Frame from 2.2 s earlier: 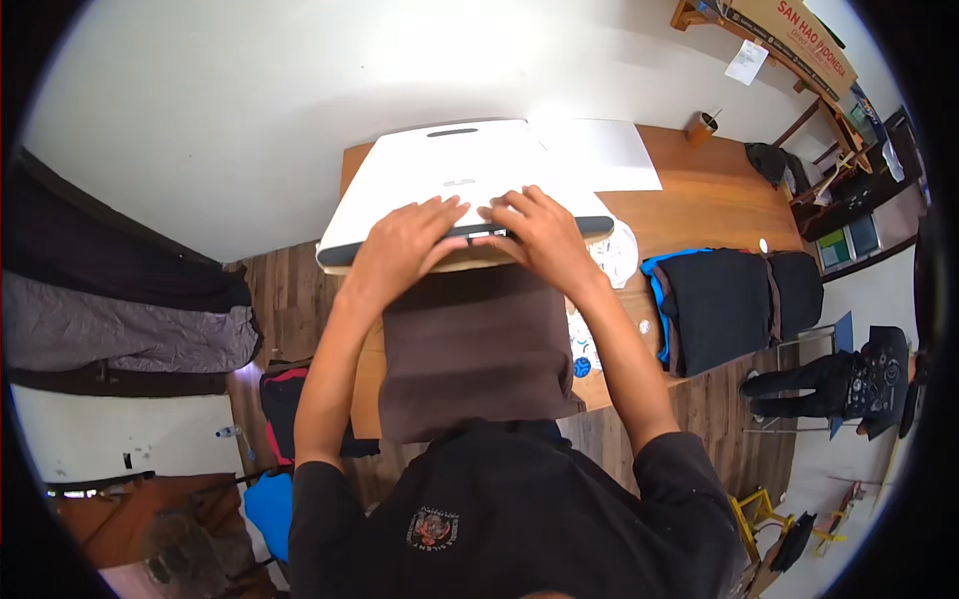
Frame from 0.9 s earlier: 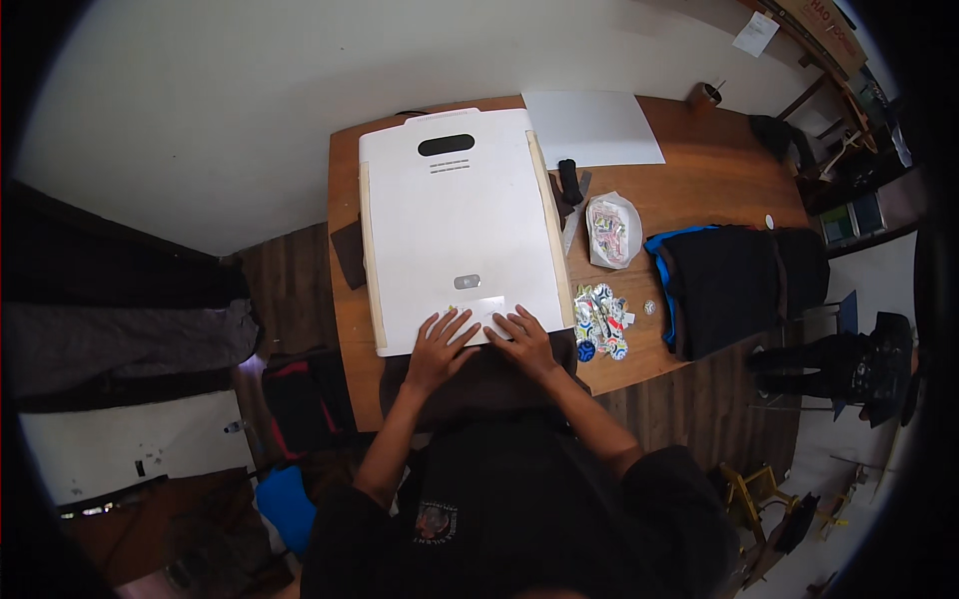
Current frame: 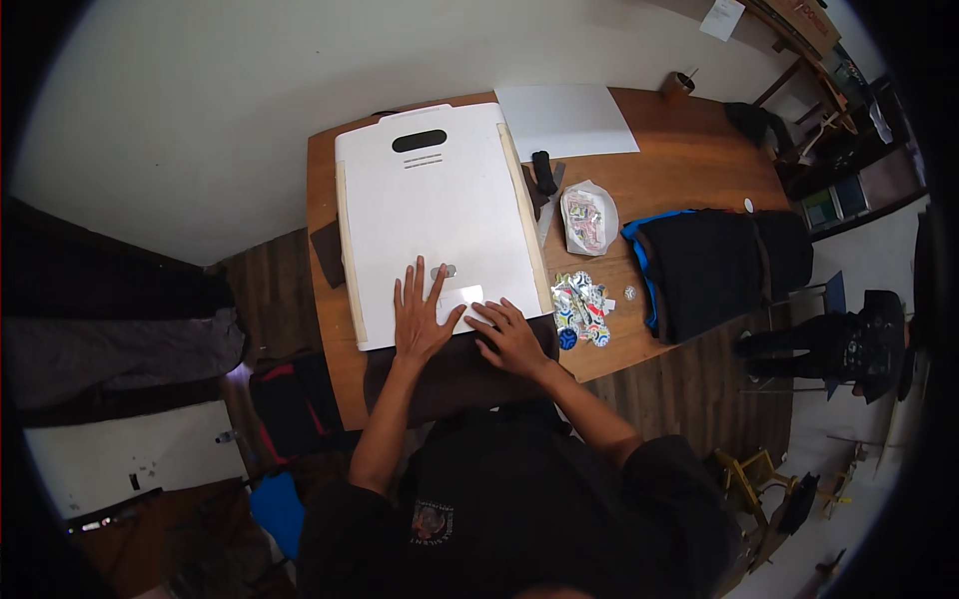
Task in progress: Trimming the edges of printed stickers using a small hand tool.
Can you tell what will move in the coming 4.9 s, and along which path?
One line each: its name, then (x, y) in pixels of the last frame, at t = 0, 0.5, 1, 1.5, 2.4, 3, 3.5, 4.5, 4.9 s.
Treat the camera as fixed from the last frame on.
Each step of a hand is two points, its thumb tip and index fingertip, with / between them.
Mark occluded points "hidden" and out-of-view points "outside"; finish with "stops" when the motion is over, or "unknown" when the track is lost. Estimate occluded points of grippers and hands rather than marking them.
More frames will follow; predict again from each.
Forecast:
plastic-lined container of paper scraps: (589, 219) (589, 219) (590, 218) (575, 208) (487, 261) stops
small black thread snips: hidden hidden hidden hidden hidden hidden (616, 292) (617, 295) (569, 279)
small colorful printed sticker: hidden hidden hidden hidden hidden hidden hidden (602, 283) (543, 269)
left hand: (458, 306)/(442, 267) (445, 299)/(429, 270) (430, 295)/(416, 274) (431, 292)/(417, 270) (425, 291)/(418, 275) (427, 292)/(418, 272) (428, 291)/(419, 271) (493, 309)/(498, 296) (500, 327)/(504, 313)
right hand: (477, 337)/(467, 315) (592, 248)/(576, 264) (583, 255)/(568, 262) (577, 253)/(562, 262) (518, 325)/(532, 355) (567, 306)/(578, 295) (604, 297)/(615, 286) (596, 285)/(602, 281) (540, 272)/(548, 260)

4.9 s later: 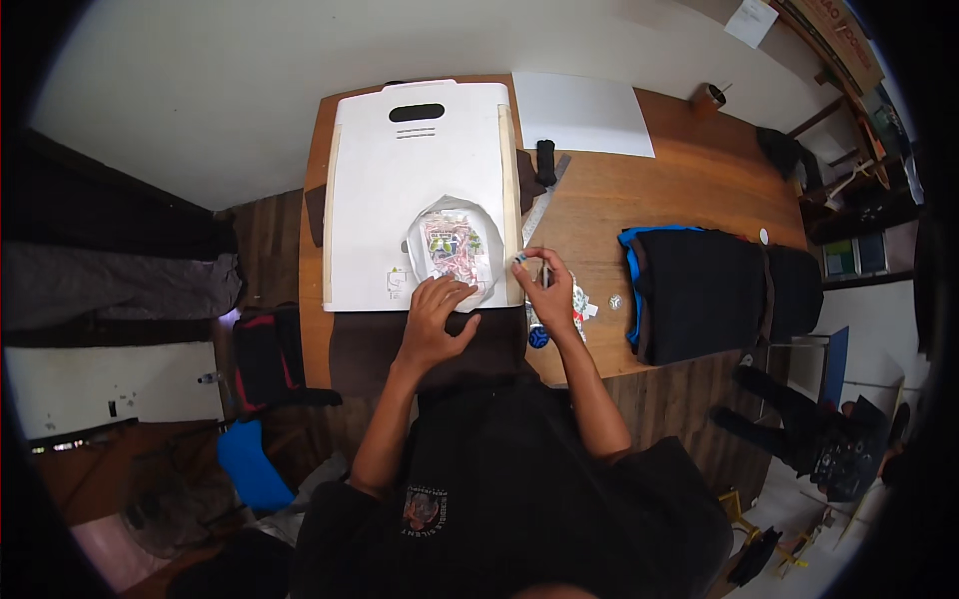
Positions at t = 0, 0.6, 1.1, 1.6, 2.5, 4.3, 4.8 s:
small black thread snips: (545, 274) (520, 256) (507, 269) (507, 272) (510, 268) (496, 286) (497, 287)
small colorful printed sticker: (520, 259) (492, 244) (476, 264) (464, 264) (473, 267) (473, 273) (475, 275)
left hand: (463, 311)/(469, 297) (443, 243)/(444, 229) (467, 265)/(460, 239) (452, 264)/(439, 252) (467, 275)/(469, 257) (470, 282)/(473, 257) (470, 283)/(473, 257)
right hand: (515, 262)/(527, 251) (478, 251)/(495, 228) (464, 274)/(481, 242) (464, 277)/(477, 247) (499, 264)/(488, 252) (501, 289)/(482, 307) (499, 291)/(482, 308)

